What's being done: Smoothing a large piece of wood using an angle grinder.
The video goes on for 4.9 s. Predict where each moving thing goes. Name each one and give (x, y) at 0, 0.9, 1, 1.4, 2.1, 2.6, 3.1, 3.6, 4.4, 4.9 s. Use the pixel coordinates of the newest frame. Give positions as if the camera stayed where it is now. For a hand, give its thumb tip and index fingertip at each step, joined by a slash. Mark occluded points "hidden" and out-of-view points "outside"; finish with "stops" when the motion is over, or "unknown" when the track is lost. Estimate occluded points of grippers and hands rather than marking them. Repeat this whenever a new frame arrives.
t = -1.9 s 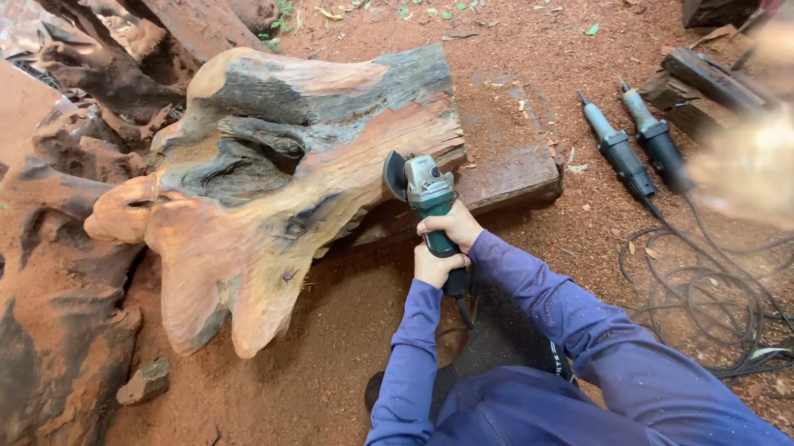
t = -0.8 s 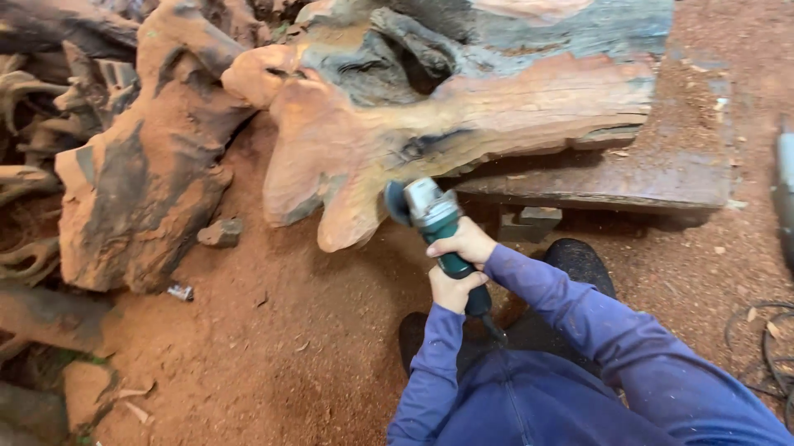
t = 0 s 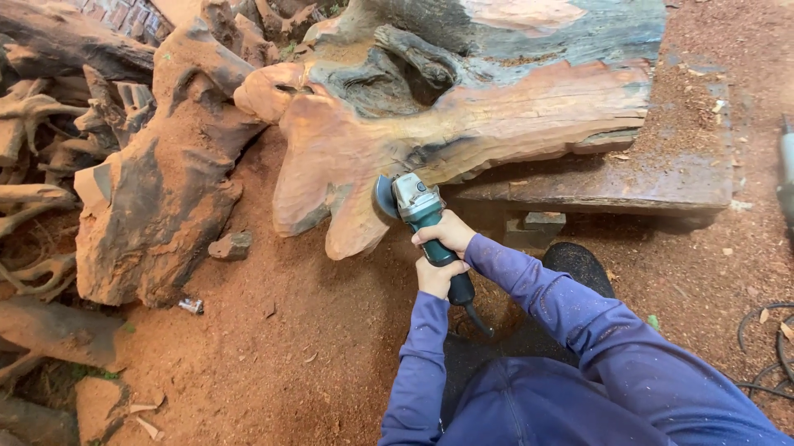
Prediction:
teal angle grinder: (426, 221) (472, 198) (482, 193) (461, 205) (448, 213) (470, 206) (423, 228) (423, 227) (460, 205) (499, 198)
left hand: (468, 264)/(454, 252) (504, 254)/(492, 236) (511, 252)/(500, 234) (490, 260)/(477, 243) (484, 262)/(470, 246) (496, 261)/(481, 242) (461, 271)/(444, 256) (464, 265)/(451, 252) (491, 259)/(479, 243) (513, 261)/(502, 240)
right hand: (408, 241)/(414, 234) (452, 220)/(453, 213) (460, 216)/(463, 208) (435, 230)/(443, 217) (430, 237)/(434, 229) (445, 232)/(451, 215) (408, 247)/(411, 237) (407, 244)/(412, 236) (438, 226)/(443, 219) (468, 218)/(475, 204)

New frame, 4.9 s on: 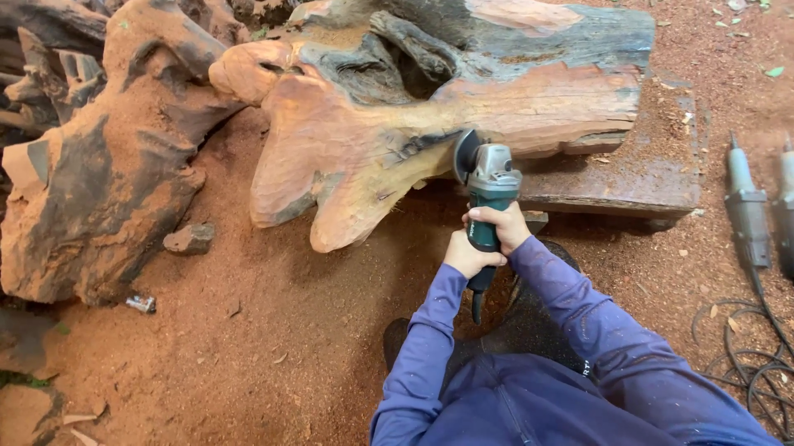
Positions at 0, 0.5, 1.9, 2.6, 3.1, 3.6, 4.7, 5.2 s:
teal angle grinder: (491, 199) (428, 223) (506, 191) (438, 210) (407, 216) (394, 218) (418, 185) (395, 213)
left hand: (501, 262)/(490, 241) (458, 271)/(443, 255) (520, 254)/(508, 233) (473, 262)/(456, 250) (452, 268)/(432, 257) (425, 269)/(415, 260) (436, 237)/(426, 228) (422, 261)/(410, 253)
right hand: (462, 218)/(468, 204) (409, 246)/(413, 231) (481, 214)/(489, 198) (419, 231)/(424, 213) (387, 227)/(393, 221) (368, 241)/(374, 226) (390, 205)/(398, 189) (371, 237)/(379, 218)

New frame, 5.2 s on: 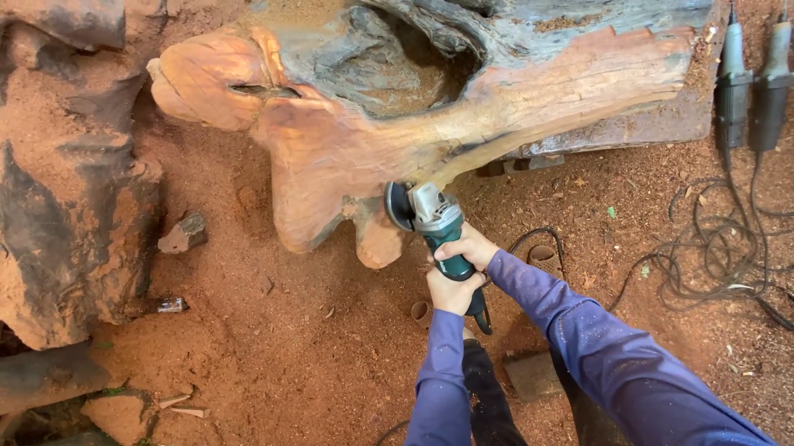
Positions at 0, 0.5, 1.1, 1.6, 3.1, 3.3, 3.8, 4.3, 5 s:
teal angle grinder: (442, 232) (485, 203) (445, 225) (456, 223) (516, 201) (500, 209) (471, 213) (484, 206) (441, 219)
left hand: (482, 276)/(465, 265) (511, 254)/(496, 242) (476, 273)/(461, 265) (492, 268)/(477, 258) (541, 254)/(527, 240) (529, 259)/(514, 245) (512, 263)/(496, 246) (520, 264)/(505, 246) (480, 265)/(463, 252)
right hand: (432, 267)/(428, 240) (464, 238)/(462, 209) (433, 262)/(429, 234) (443, 257)/(440, 229) (490, 232)/(494, 207) (478, 241)/(483, 217) (457, 238)/(462, 218) (464, 230)/(473, 213) (424, 251)/(428, 226)

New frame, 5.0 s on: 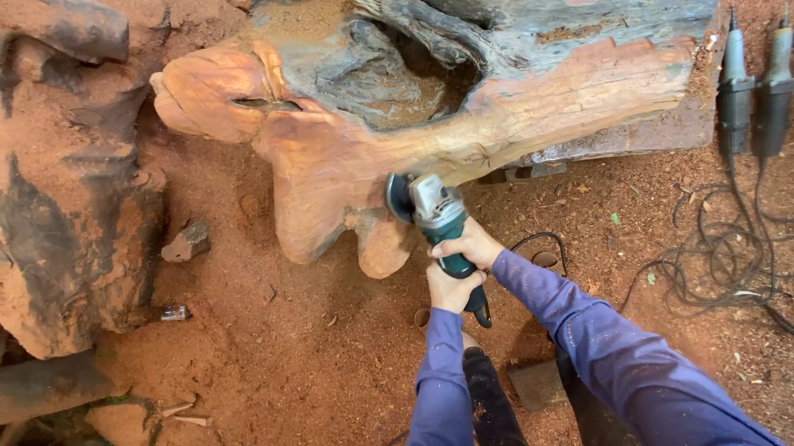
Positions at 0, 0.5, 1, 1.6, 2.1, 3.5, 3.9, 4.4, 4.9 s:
teal angle grinder: (444, 228) (455, 219) (480, 214) (487, 210) (500, 205) (451, 242) (450, 238) (460, 225) (441, 233)
left hand: (483, 275)/(466, 261) (492, 274)/(477, 256) (517, 272)/(501, 252) (522, 271)/(506, 251) (533, 271)/(519, 251) (497, 279)/(475, 267) (496, 277)/(478, 265) (498, 270)/(480, 258) (493, 271)/(471, 258)
right hand: (428, 261)/(431, 235) (435, 246)/(443, 226) (461, 240)/(471, 220) (468, 235)/(477, 221) (477, 228)/(486, 215) (442, 276)/(437, 251) (440, 274)/(436, 247) (446, 259)/(444, 232) (431, 257)/(431, 234)

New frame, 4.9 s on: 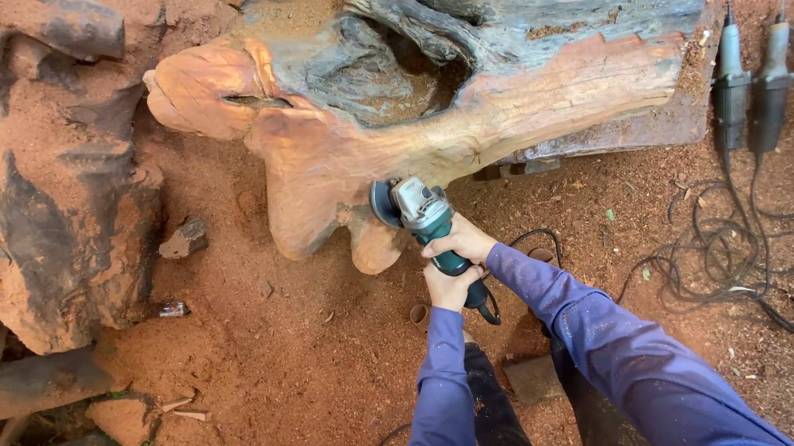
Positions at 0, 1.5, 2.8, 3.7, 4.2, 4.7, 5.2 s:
teal angle grinder: (433, 229) (472, 222) (502, 208) (492, 205) (499, 198) (502, 194) (519, 178)
left hand: (484, 267)/(463, 254) (513, 265)/(497, 252) (552, 263)/(532, 246) (553, 256)/(530, 235) (558, 253)/(535, 232) (560, 253)/(538, 234) (574, 241)/(549, 224)
right hand: (423, 253)/(423, 230) (457, 253)/(460, 227) (480, 233)/(493, 221) (474, 227)/(493, 221) (479, 221)/(496, 216) (479, 218)/(497, 211) (493, 202)/(503, 196)

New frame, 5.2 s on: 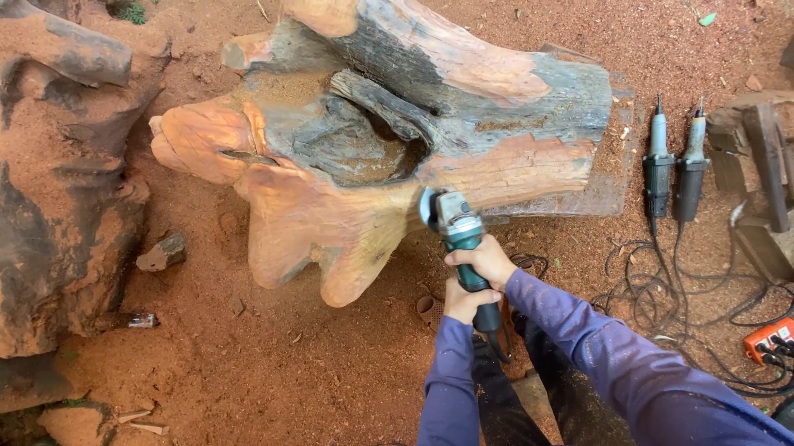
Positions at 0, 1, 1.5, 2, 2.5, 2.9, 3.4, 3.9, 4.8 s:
teal angle grinder: (464, 240) (458, 266) (456, 265) (462, 260) (467, 259) (470, 256) (487, 251) (447, 265) (480, 258)
left hand: (503, 297)/(487, 280) (496, 306)/(480, 294) (502, 302)/(484, 289) (505, 299)/(488, 284) (506, 297)/(490, 283) (508, 296)/(493, 281) (518, 297)/(501, 277) (494, 296)/(472, 287) (519, 295)/(499, 278)
right hand: (441, 259)/(451, 254) (444, 288)/(448, 266) (441, 287)/(448, 268) (447, 283)/(451, 264) (453, 280)/(458, 259) (455, 281)/(459, 259) (466, 272)/(473, 252) (438, 288)/(440, 267) (467, 288)/(467, 263)

